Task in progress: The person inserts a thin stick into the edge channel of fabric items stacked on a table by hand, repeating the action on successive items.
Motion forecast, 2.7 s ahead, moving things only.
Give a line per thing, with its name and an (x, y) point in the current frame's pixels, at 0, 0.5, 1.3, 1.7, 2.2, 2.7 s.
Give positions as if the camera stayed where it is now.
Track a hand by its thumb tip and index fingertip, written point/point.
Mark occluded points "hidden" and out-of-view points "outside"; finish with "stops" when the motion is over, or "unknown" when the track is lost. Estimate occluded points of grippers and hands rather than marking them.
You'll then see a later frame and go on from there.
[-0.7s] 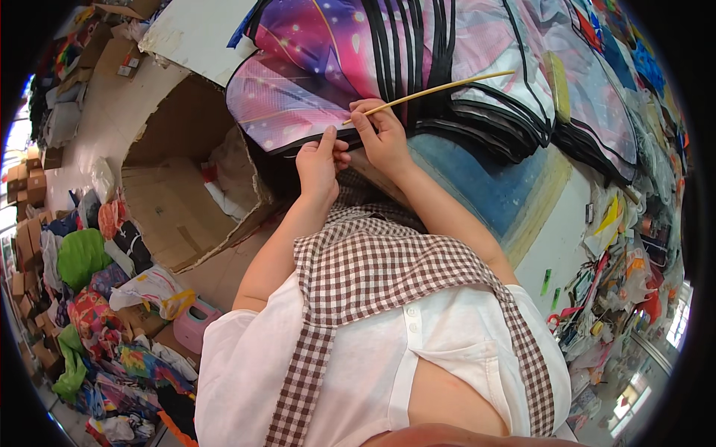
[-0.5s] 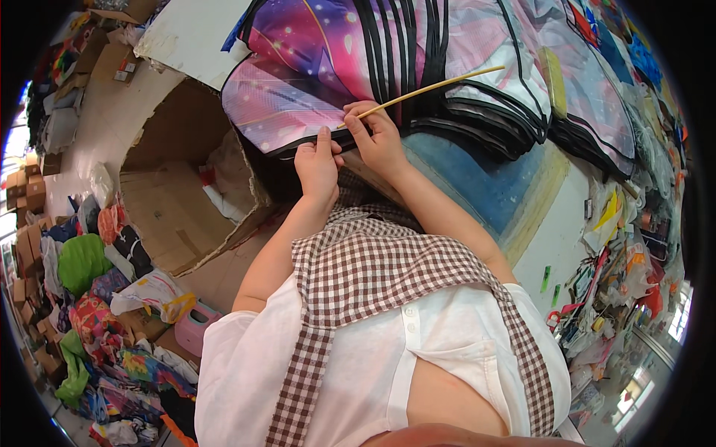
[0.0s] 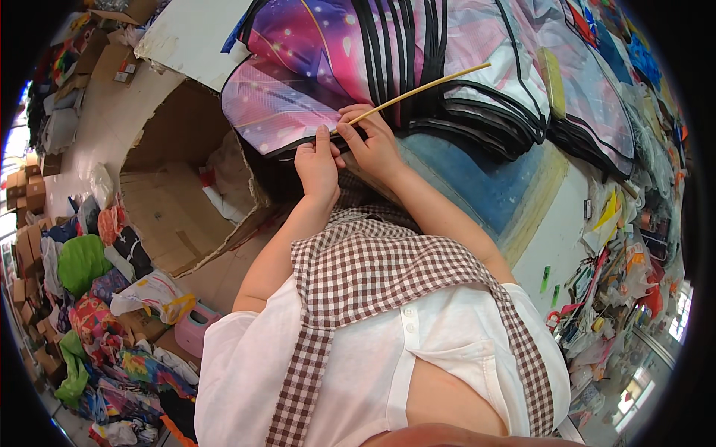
thin wooden stick: (411, 93) (434, 87) (437, 95) (419, 75) (424, 86) (407, 89)
pink-purple fabric wing with black trim: (284, 110) (283, 108) (295, 31) stops
left hand: (322, 127)/(330, 146) (277, 143)/(283, 153) (299, 154)/(309, 152) (300, 158)/(309, 152) (318, 131)/(330, 151) (315, 130)/(328, 152)
right hand: (344, 125)/(345, 123) (367, 130)/(360, 128) (370, 137)/(366, 136) (358, 121)/(351, 120) (355, 113)/(349, 110) (339, 130)/(340, 125)

